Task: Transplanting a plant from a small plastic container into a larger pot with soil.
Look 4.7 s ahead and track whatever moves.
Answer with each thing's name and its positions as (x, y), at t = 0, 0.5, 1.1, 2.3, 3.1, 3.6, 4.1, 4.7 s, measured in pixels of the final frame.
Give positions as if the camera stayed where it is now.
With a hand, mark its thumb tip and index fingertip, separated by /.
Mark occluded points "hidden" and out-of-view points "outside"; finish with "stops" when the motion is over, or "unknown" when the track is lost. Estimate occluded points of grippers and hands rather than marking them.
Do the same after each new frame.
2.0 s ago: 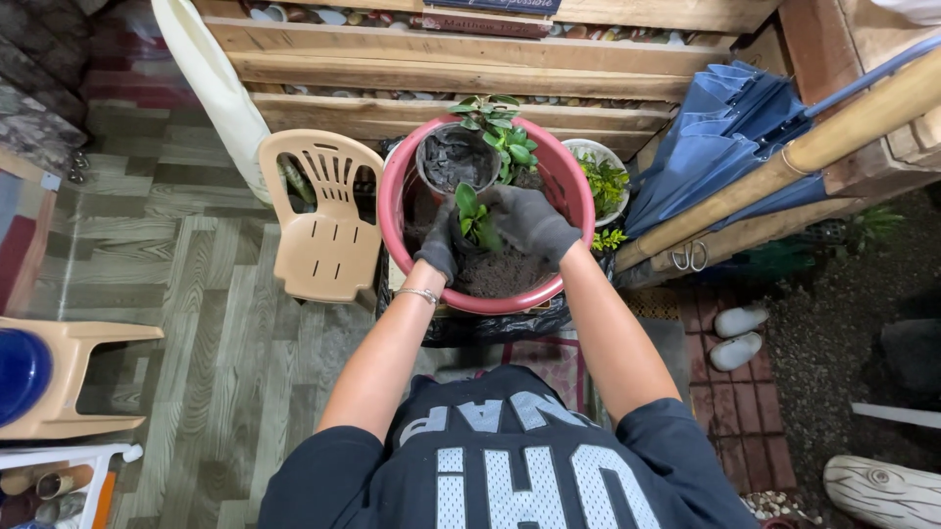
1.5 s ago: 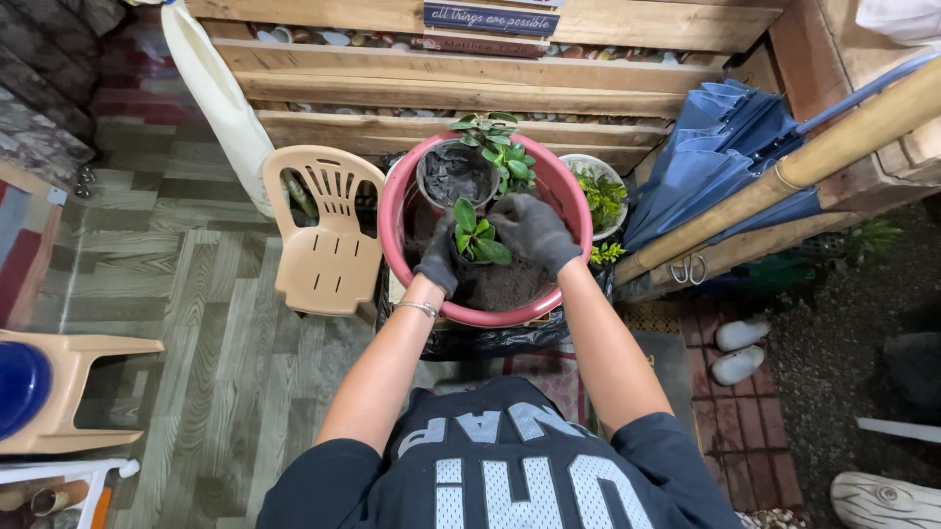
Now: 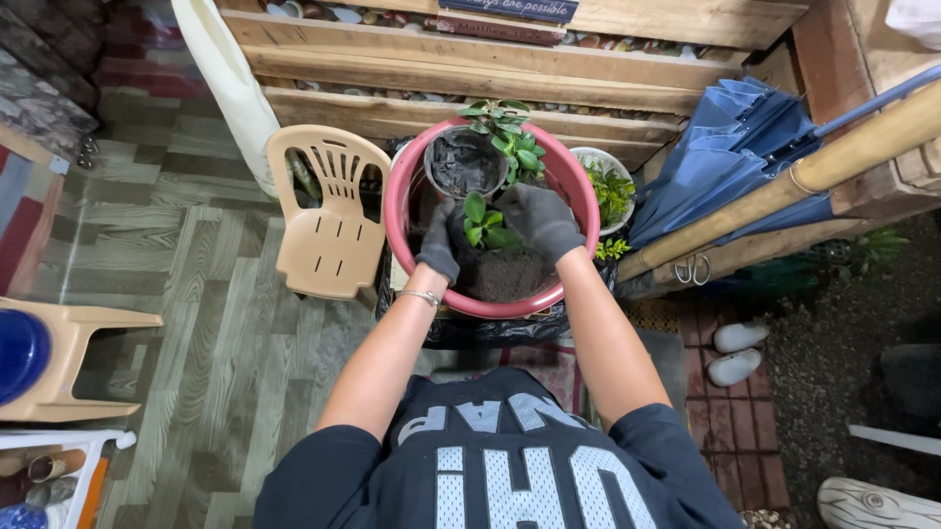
right hand: (508, 208)/(501, 201) (488, 230)/(489, 199) (487, 196)/(491, 186) (525, 225)/(515, 206) (503, 224)/(488, 198) (508, 207)/(494, 190) (482, 212)/(480, 198) (480, 226)/(469, 197)

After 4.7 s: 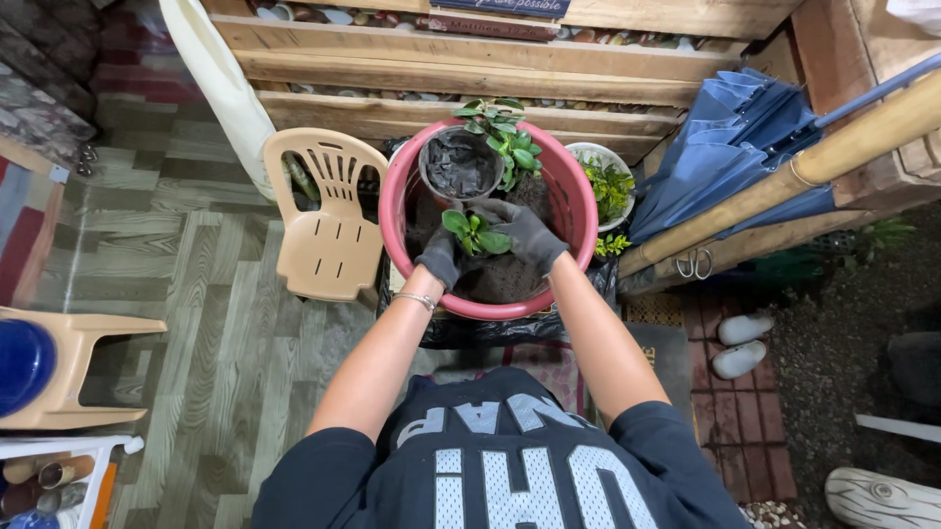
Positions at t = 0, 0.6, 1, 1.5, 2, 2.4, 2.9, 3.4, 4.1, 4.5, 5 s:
small green plant in black plastic container: (472, 237) (474, 229) (478, 229) (490, 243) (488, 230) (494, 217) (491, 224) (492, 224) (491, 236) (480, 219) (482, 220)
left hand: (454, 203)/(484, 214) (444, 206)/(476, 207) (460, 218)/(478, 217) (483, 224)/(490, 221) (467, 217)/(488, 219) (484, 228)/(492, 202) (487, 233)/(479, 214) (475, 220)/(480, 209) (485, 221)/(487, 214) (454, 209)/(480, 202) (459, 213)/(478, 210)
right hand: (482, 232)/(470, 202) (494, 238)/(494, 203) (514, 233)/(507, 200) (510, 222)/(498, 214) (517, 214)/(494, 205) (513, 228)/(512, 200) (504, 235)/(502, 209) (524, 220)/(508, 194) (505, 223)/(492, 211) (532, 215)/(529, 200) (494, 232)/(504, 222)

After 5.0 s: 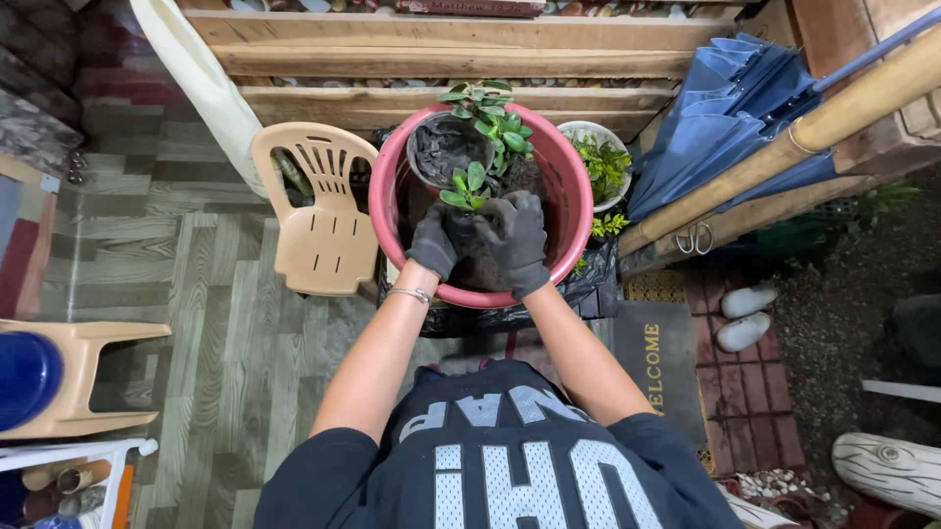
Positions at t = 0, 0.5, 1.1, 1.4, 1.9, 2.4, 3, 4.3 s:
small green plant in black plastic container: (465, 207) (467, 207) (471, 203) (474, 204) (475, 203) (484, 196) (474, 210) (470, 210)
left hand: (442, 201)/(461, 197) (442, 202)/(457, 193) (443, 195)/(460, 194) (449, 196)/(457, 187) (447, 191)/(479, 194) (455, 196)/(480, 194) (443, 192)/(477, 187) (441, 192)/(471, 190)
right hand: (476, 219)/(485, 208) (483, 224)/(490, 211) (474, 235)/(474, 207) (486, 220)/(485, 216) (486, 232)/(495, 219) (482, 223)/(486, 213) (491, 242)/(491, 225) (489, 256)/(483, 233)

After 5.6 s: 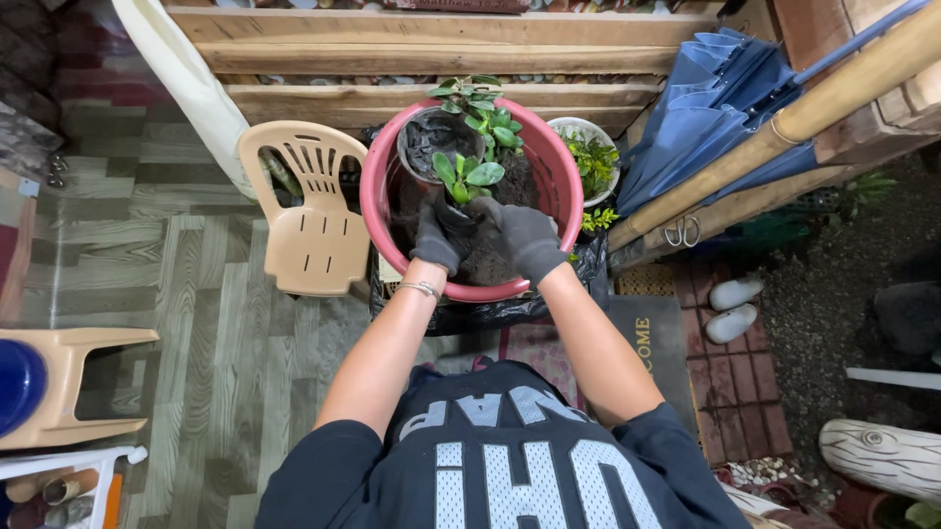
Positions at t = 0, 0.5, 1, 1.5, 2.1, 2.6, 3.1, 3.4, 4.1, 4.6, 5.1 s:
small green plant in black plastic container: (462, 198) (459, 200) (471, 194) (475, 197) (472, 201) (468, 198) (469, 196) (471, 195) (469, 194) (492, 194) (474, 195)
left hand: (430, 188)/(463, 183) (425, 195)/(458, 185) (436, 188)/(465, 179) (440, 186)/(470, 180) (448, 190)/(481, 187) (441, 188)/(473, 182) (442, 186)/(473, 179) (442, 184)/(477, 178) (448, 186)/(477, 183) (455, 187)/(480, 179) (447, 187)/(472, 181)
right hand: (484, 229)/(474, 206) (522, 209)/(515, 201) (466, 268)/(448, 251) (516, 240)/(504, 230) (496, 199)/(476, 179) (499, 210)/(487, 196) (496, 218)/(486, 187) (497, 228)/(483, 208) (496, 224)/(493, 200) (481, 228)/(518, 176) (492, 232)/(517, 165)

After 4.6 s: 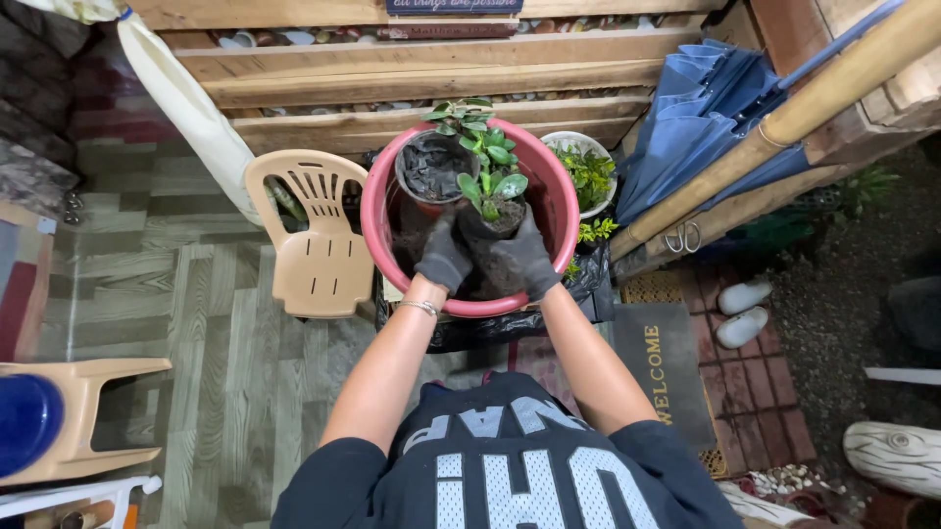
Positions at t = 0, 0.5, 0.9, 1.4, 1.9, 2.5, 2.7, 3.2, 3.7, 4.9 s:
small green plant in black plastic container: (490, 210) (473, 212) (469, 215) (476, 217) (471, 218) (487, 225) (497, 211) (482, 219) (474, 226) (475, 242)
left hand: (454, 205)/(478, 196) (446, 206)/(470, 199) (442, 209)/(468, 202) (452, 218)/(461, 222) (442, 225)/(466, 221) (457, 211)/(480, 204) (463, 227)/(478, 199) (488, 238)/(478, 209) (473, 242)/(463, 210) (456, 227)/(472, 222)
right hand: (480, 244)/(515, 192) (490, 248)/(512, 182) (474, 255)/(506, 182) (466, 245)/(506, 193) (468, 253)/(512, 181) (475, 257)/(507, 203) (477, 244)/(514, 198) (481, 252)/(514, 202) (497, 254)/(495, 207) (506, 234)/(491, 217)

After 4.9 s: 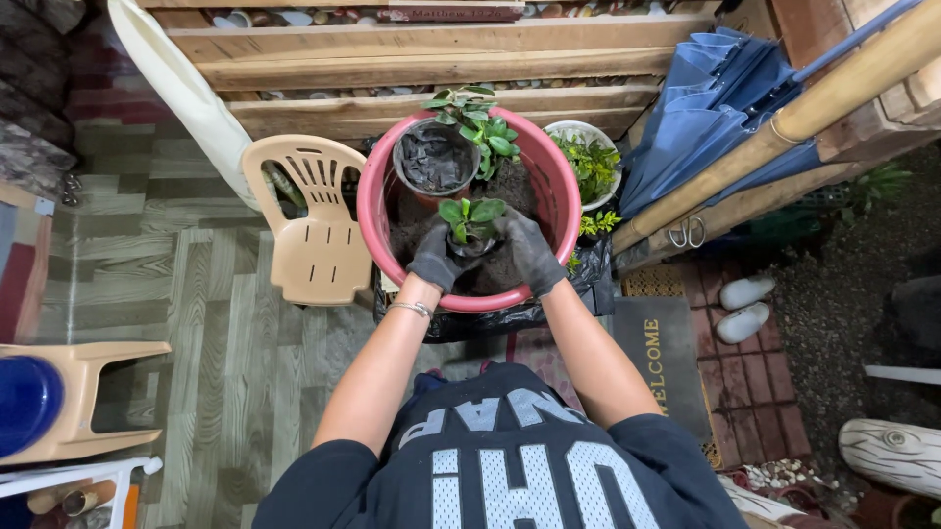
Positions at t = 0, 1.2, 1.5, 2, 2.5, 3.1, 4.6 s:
small green plant in black plastic container: (470, 231) (495, 233) (487, 236) (485, 225) (480, 214) (478, 204) (468, 213)
left hand: (452, 216)/(468, 210) (475, 233)/(487, 208) (461, 216)/(477, 199) (457, 212)/(478, 205) (449, 203)/(471, 212) (443, 194)/(476, 185) (435, 201)/(470, 198)

